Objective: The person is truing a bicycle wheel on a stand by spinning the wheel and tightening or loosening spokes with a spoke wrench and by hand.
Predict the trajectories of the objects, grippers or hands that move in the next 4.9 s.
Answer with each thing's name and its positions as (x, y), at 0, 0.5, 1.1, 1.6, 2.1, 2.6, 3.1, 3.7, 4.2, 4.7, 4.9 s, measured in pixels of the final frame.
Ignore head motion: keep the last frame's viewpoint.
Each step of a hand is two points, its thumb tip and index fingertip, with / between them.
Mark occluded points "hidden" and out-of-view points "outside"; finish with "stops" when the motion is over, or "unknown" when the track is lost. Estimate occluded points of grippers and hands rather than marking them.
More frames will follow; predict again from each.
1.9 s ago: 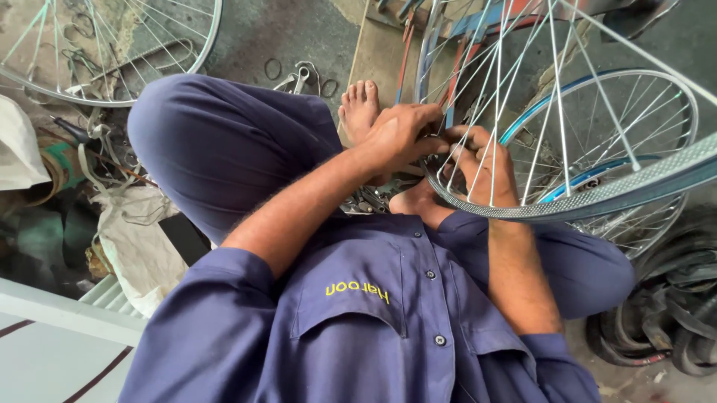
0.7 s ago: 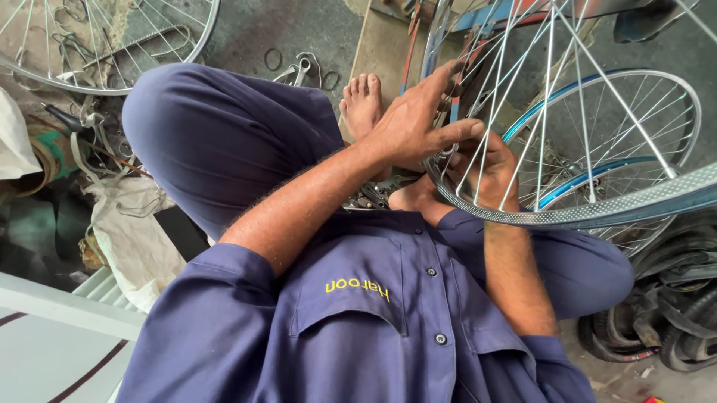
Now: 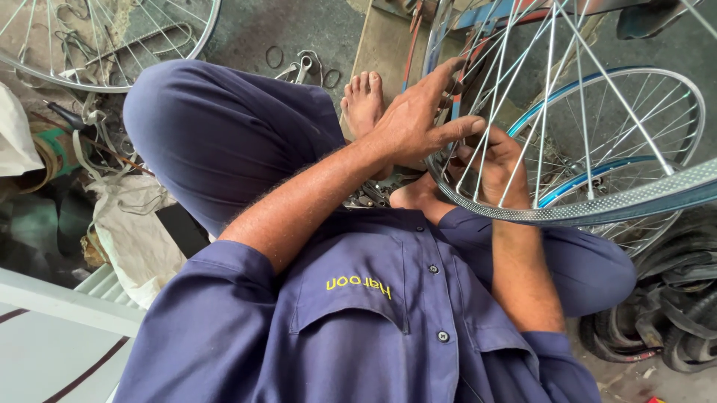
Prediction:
blue-rimmed spoked bicycle wheel: (566, 103) (567, 101) (561, 105) (566, 109) (572, 105) (574, 100) (565, 110) (562, 117) (564, 119) (567, 127) (526, 125)
round metal spoke wrench: (451, 151) hidden hidden hidden hidden hidden (455, 137) (438, 150) (437, 148) (451, 194) (454, 171)
left hand: (478, 126)/(458, 54) (481, 129)/(459, 57) (491, 130)/(473, 57) (477, 124)/(469, 53) (477, 123)/(468, 49) (479, 130)/(467, 53) (458, 114)/(461, 47) (452, 109)/(458, 43) (451, 110)/(459, 45) (455, 147)/(453, 80) (429, 110)/(438, 45)
right hand: (461, 147)/(461, 131) (454, 146)/(450, 134) (464, 143)/(467, 136) (455, 151)/(452, 139) (441, 131)/(452, 129) (441, 162)/(444, 137) (459, 137)/(461, 123) (444, 158)/(441, 138) (427, 153)/(441, 142) (460, 203)/(450, 166) (417, 163)/(424, 133)

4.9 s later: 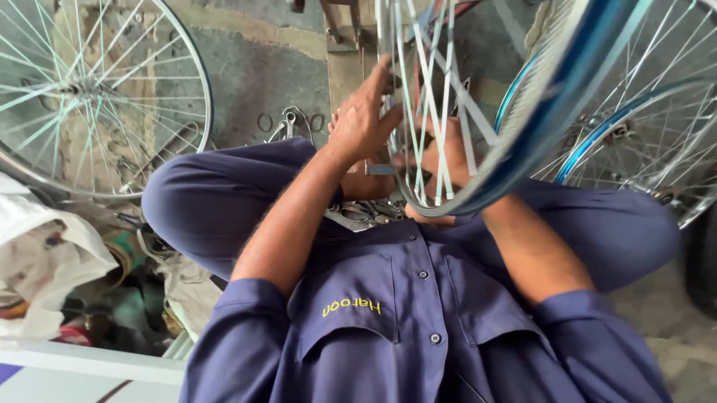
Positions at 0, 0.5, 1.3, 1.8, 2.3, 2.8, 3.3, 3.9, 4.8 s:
blue-rimmed spoked bicycle wheel: (499, 90) (492, 98) (497, 104) (502, 74) (519, 51) (529, 43) (513, 43) (513, 52) (511, 50)
round metal spoke wrench: (435, 159) (434, 108) (445, 107) (422, 124) (414, 130) (418, 137) (410, 151) (410, 132) (426, 144)
left hand: (400, 110)/(384, 52) (414, 162)/(408, 139) (394, 194)/(397, 172) (396, 130)/(388, 113) (410, 113)/(408, 94) (423, 137)/(414, 107) (427, 167)/(422, 142) (417, 141)/(411, 115) (437, 160)/(419, 139)
right hand: (402, 162)/(402, 132) (427, 114)/(425, 104) (438, 112)/(438, 98) (430, 130)/(423, 111) (418, 131)/(417, 110) (431, 151)/(431, 130) (433, 195)/(440, 183) (445, 198)/(454, 183) (450, 201)/(461, 186)

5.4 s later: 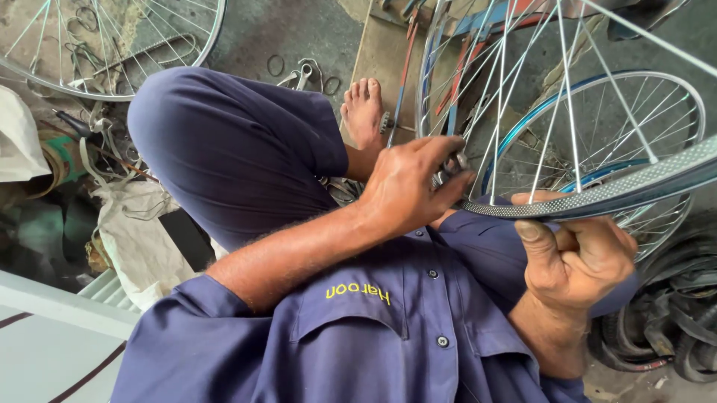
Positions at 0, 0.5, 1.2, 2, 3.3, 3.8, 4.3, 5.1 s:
round metal spoke wrench: (453, 168) (438, 139) (439, 147) (440, 156) (448, 156) (493, 190) hidden hidden
left hand: (468, 176)/(457, 140) (438, 152)/(442, 123) (457, 151)/(439, 126) (443, 154)/(438, 136) (459, 117)/(454, 62) (475, 145)/(459, 97) (478, 146)/(461, 94) (457, 138)/(452, 73)
right hand: (515, 215)/(536, 193) (519, 222)/(539, 196) (436, 193)/(446, 185) (459, 169)/(459, 151) (441, 159)/(459, 145) (508, 195)/(488, 164) (437, 154)/(440, 137) (444, 151)/(449, 140)

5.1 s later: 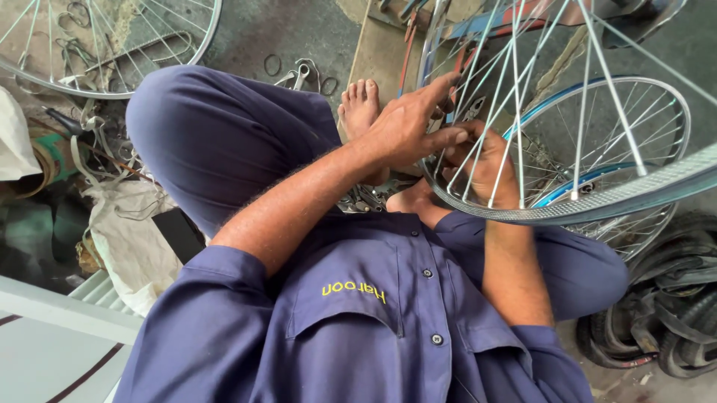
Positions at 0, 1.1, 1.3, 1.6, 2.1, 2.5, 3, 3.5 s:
blue-rimmed spoked bicycle wheel: (566, 103) (551, 128) (541, 128) (484, 132) (490, 137) (504, 74) (384, 15) (483, 47)
round metal spoke wrench: hidden (427, 152) (445, 140) (455, 134) (462, 133) (450, 138) (461, 137) (446, 135)
left hand: (461, 136)/(456, 70) (461, 162)/(455, 123) (487, 233)/(491, 193) (402, 193)/(420, 172) (402, 198)/(418, 172) (482, 222)/(489, 186) (373, 185)/(391, 178) (440, 235)/(442, 191)
right hand: (448, 148)/(452, 137) (418, 153)/(432, 144) (458, 145)/(466, 139) (480, 147)/(479, 139) (468, 144)/(466, 133) (449, 140)/(461, 133) (457, 138)/(470, 134) (444, 133)/(454, 130)

